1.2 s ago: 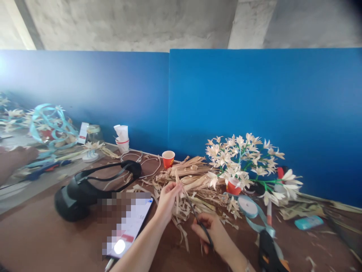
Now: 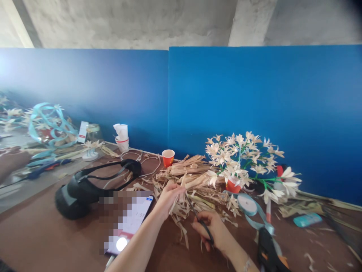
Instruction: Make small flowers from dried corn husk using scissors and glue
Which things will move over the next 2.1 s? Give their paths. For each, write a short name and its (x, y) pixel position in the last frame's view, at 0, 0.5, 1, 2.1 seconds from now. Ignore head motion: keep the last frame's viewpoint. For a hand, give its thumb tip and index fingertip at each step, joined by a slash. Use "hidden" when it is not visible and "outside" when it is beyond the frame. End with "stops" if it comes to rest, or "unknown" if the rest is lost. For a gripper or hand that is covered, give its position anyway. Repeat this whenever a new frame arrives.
right hand: (191, 224)/(195, 228) (191, 225)/(196, 228) (193, 226)/(197, 228) (195, 221)/(194, 211)

